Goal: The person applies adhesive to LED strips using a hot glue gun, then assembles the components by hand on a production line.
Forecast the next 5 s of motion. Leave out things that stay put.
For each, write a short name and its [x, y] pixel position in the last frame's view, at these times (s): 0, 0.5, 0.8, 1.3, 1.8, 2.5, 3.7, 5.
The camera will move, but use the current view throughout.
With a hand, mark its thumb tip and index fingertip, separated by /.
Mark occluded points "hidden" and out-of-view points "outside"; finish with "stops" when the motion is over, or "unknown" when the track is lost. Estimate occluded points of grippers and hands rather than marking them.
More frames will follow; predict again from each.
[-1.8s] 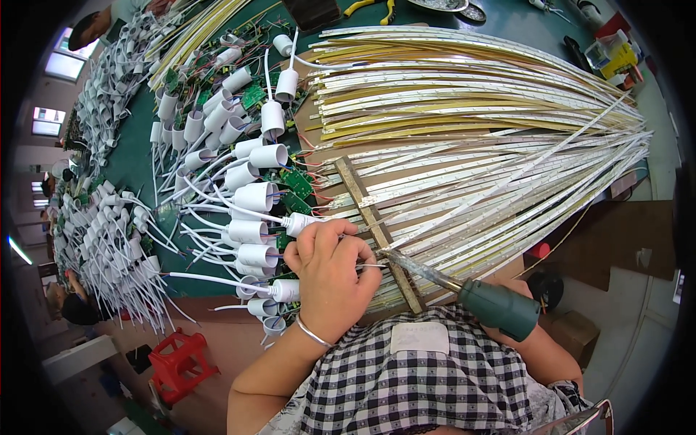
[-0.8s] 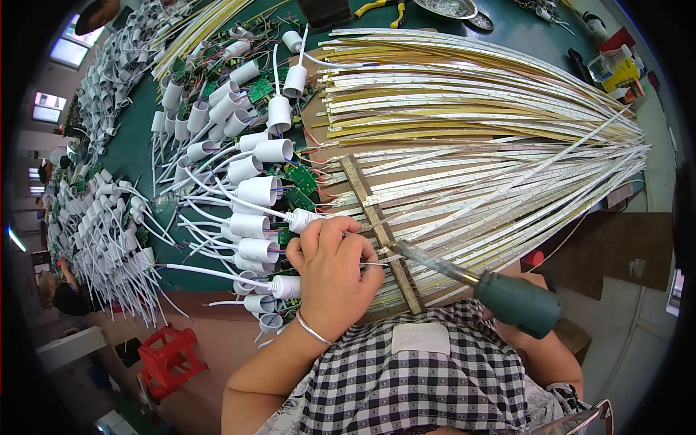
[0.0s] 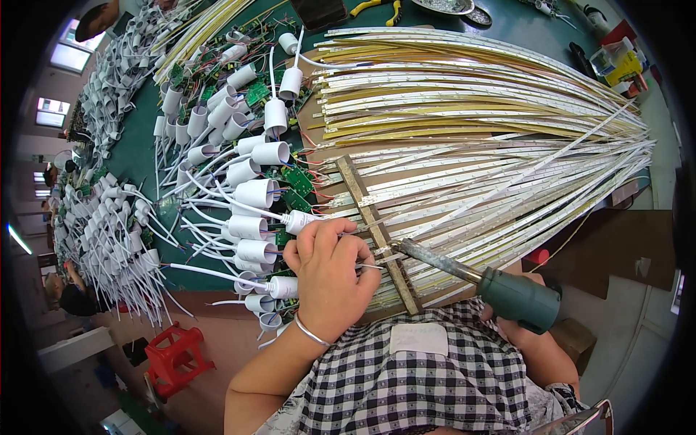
green soldering gun: [511, 295] [514, 293] [505, 297] [497, 295] [528, 274] [533, 245] [469, 188] [455, 191]
white plastic cap with cable and circuit board: [300, 223] [300, 223] [300, 223] [300, 223] [300, 223] [297, 213] [308, 223] [279, 213]
left hand: [364, 265]/[361, 260] [365, 266]/[365, 261] [364, 265]/[366, 262] [364, 266]/[366, 264] [365, 266]/[365, 265] [361, 234]/[361, 220] [268, 93]/[267, 70] [354, 263]/[363, 248]
right hand: [493, 311]/[486, 291] [496, 306]/[490, 289] [486, 315]/[486, 291] [479, 317]/[473, 297] [506, 301]/[500, 270] [514, 278]/[501, 231] [455, 227]/[446, 172] [441, 229]/[427, 178]

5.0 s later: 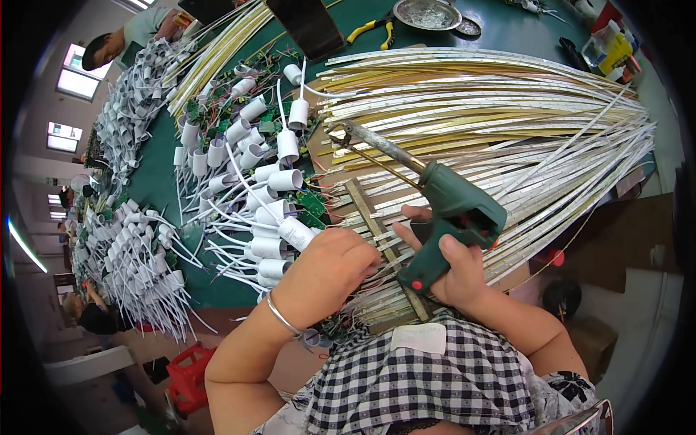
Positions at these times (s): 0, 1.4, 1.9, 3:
green soldering gun: [454, 202] [450, 201] [448, 202] [496, 303]
white plastic cap with cable and circuit board: [296, 233] [297, 223] [296, 221] [301, 219]
left hand: [366, 275]/[373, 261] [367, 254]/[368, 252] stops
right hand: [441, 239]/[428, 192] [436, 239]/[421, 197] [432, 241]/[420, 198] [473, 321]/[469, 304]

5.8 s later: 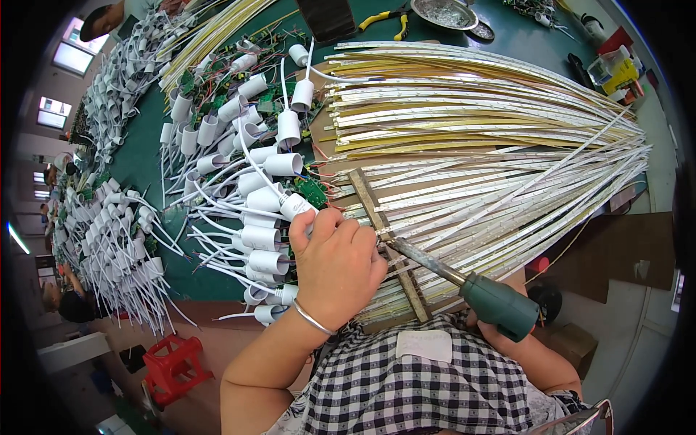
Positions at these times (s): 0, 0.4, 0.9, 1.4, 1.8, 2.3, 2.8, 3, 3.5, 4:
green soldering gun: [493, 301] [487, 300] [490, 302] [493, 301] [516, 271] [460, 199] [460, 200] [463, 200] [472, 202] [481, 203]
right hand: [468, 319]/[462, 301] [468, 320]/[462, 302] [469, 322]/[463, 305] [469, 323]/[464, 303] [495, 300]/[474, 267] [465, 226]/[427, 189] [458, 231]/[429, 187] unknown

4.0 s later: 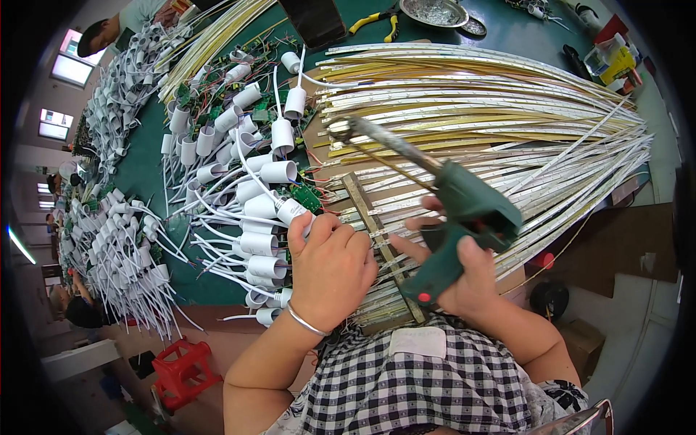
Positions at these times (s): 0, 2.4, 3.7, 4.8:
green soldering gun: [472, 203] [508, 292] [441, 194] [440, 196]
right hand: [466, 242]/[438, 194] [491, 319]/[471, 287] [434, 223]/[410, 198] [431, 226]/[409, 197]

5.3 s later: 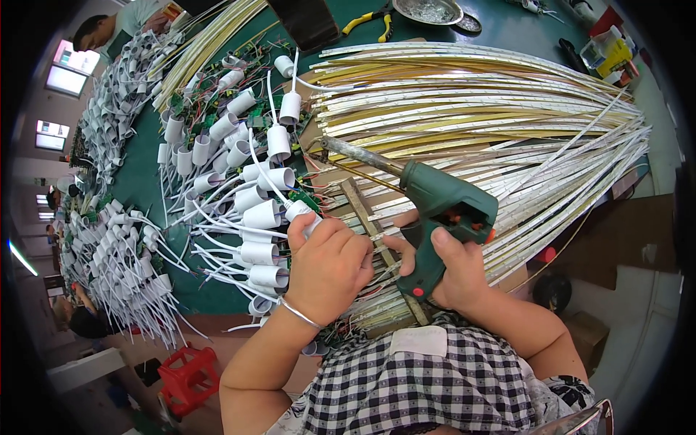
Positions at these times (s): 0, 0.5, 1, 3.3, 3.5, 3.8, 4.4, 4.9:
green soldering gun: [442, 198] [503, 308] [497, 308] [498, 297] [494, 299] [490, 304] [518, 307] [491, 306]
right hand: [436, 231]/[412, 200] [480, 329]/[474, 311] [478, 325]/[473, 308] [479, 325]/[473, 295] [475, 324]/[471, 296] [468, 324]/[466, 302] [486, 316]/[483, 308] [465, 318]/[468, 299]

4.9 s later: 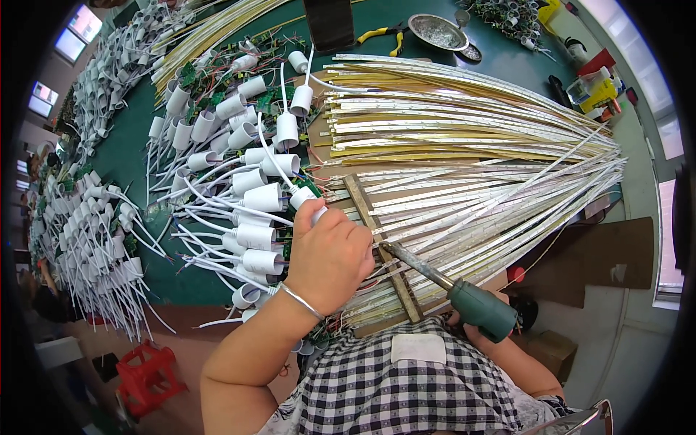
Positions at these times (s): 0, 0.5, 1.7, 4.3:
green soldering gun: [477, 308] [527, 307] [505, 276] [486, 312]
right hand: [454, 319]/[455, 302] [504, 309]/[504, 297] [504, 300]/[487, 269] [462, 338]/[467, 299]

